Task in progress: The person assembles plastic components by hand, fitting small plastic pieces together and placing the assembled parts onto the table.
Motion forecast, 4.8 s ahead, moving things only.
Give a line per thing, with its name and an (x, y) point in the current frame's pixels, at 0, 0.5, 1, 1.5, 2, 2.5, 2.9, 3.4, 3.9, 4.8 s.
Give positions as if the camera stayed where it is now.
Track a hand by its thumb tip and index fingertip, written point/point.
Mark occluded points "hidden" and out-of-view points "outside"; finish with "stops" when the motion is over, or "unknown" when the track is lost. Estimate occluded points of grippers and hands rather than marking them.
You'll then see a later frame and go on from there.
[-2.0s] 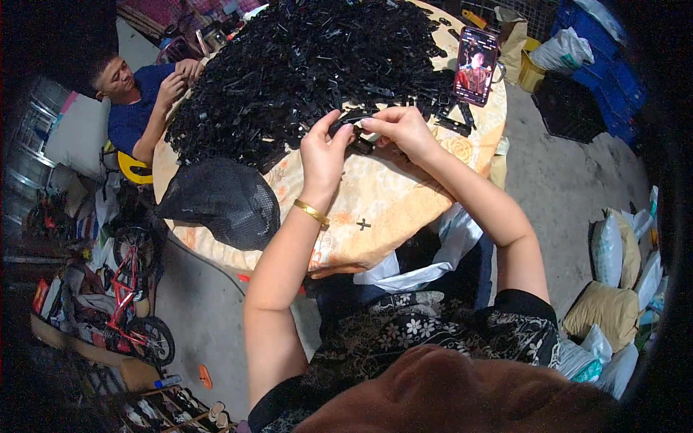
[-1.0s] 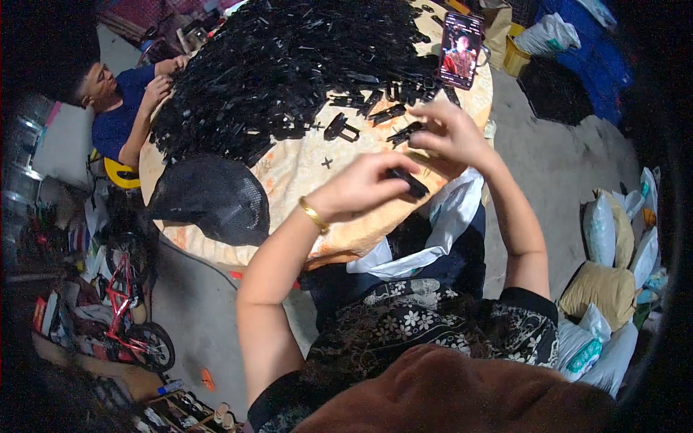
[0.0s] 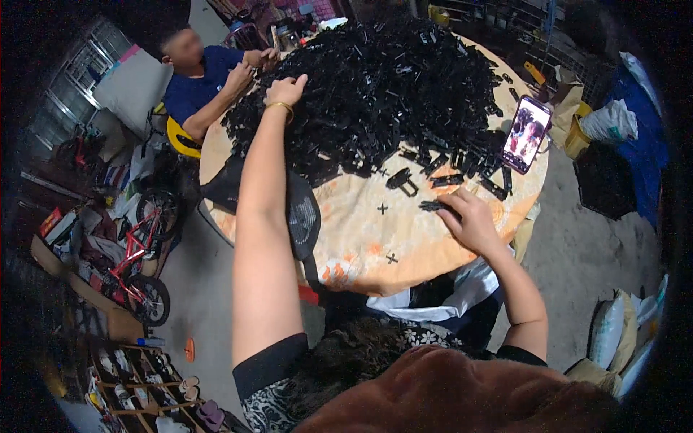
long black plastic piece: (434, 206) (434, 206) (434, 206) (421, 188) (447, 205) (447, 205) (447, 205) (447, 205) hidden hidden
black plastic clip body: hidden hidden hidden hidden hidden hidden (368, 142) (379, 151) (393, 160) (370, 143)
slotted black plastic lever: (402, 182) (402, 182) (402, 182) (402, 182) (402, 182) (402, 182) (402, 182) (402, 182) (393, 182) (380, 181)
left hand: (305, 76)/(294, 79) (346, 81)/(319, 66) (392, 110)/(395, 96) (394, 146)/(399, 134) (405, 195)/(404, 186) (385, 155)/(382, 146) (369, 144)/(366, 130) (384, 160)/(380, 146) (382, 148)/(388, 149) (350, 136)/(357, 133)
right hand: (443, 212)/(445, 201) (442, 212)/(444, 203) (441, 209)/(442, 197) (415, 196)/(419, 178) (455, 147)/(454, 141) (446, 147)/(446, 144) (417, 165)/(412, 157) (416, 150)/(418, 141) (403, 167)/(403, 151) (388, 191)/(385, 177)

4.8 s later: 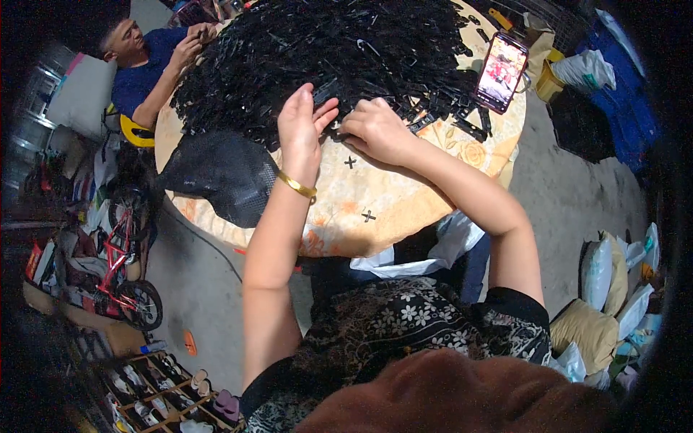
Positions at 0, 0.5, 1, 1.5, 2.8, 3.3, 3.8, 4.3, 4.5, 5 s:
black plastic clip body: (325, 94) (352, 107) (350, 111) (355, 112) (378, 187) stops
slotted black plastic lever: (341, 134) (371, 109) hidden hidden hidden hidden hidden hidden hidden hidden
left hand: (302, 90)/(309, 86) (337, 101)/(342, 97) (352, 110)/(349, 102) (354, 111)/(348, 96) (371, 136)/(368, 106) (339, 97)/(342, 96) (341, 104)/(347, 95) (344, 104)/(347, 92) stops
right hand: (352, 144)/(348, 129) (369, 116)/(364, 103) (368, 122)/(362, 110) (366, 123)/(360, 106) (369, 113)/(370, 95) (375, 112)/(375, 101) (371, 104)/(372, 104) (372, 103)/(378, 104) (372, 104)/(379, 104) (370, 109)/(378, 109)

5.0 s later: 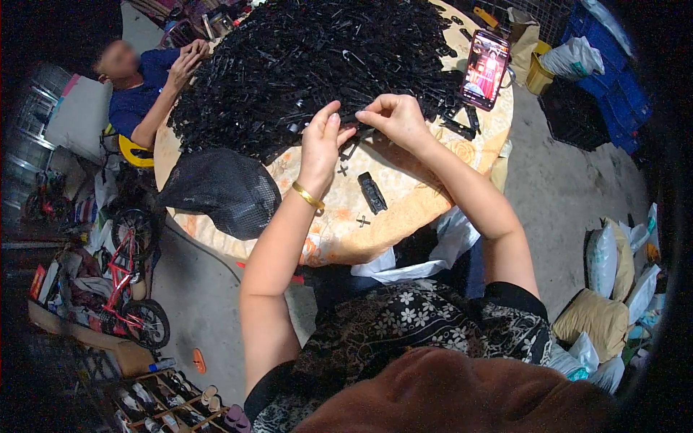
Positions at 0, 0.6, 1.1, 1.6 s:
black plastic clip body: (348, 119) (309, 107) (348, 119) (348, 118)
slotted black plastic lever: (349, 149) (343, 146) (357, 118) hidden
left hand: (336, 114)/(338, 103) (292, 105)/(296, 97) (336, 117)/(341, 108) (356, 120)/(350, 103)
right hand: (359, 116)/(368, 116) (357, 150)/(347, 139) (359, 119)/(359, 108) (358, 117)/(357, 104)

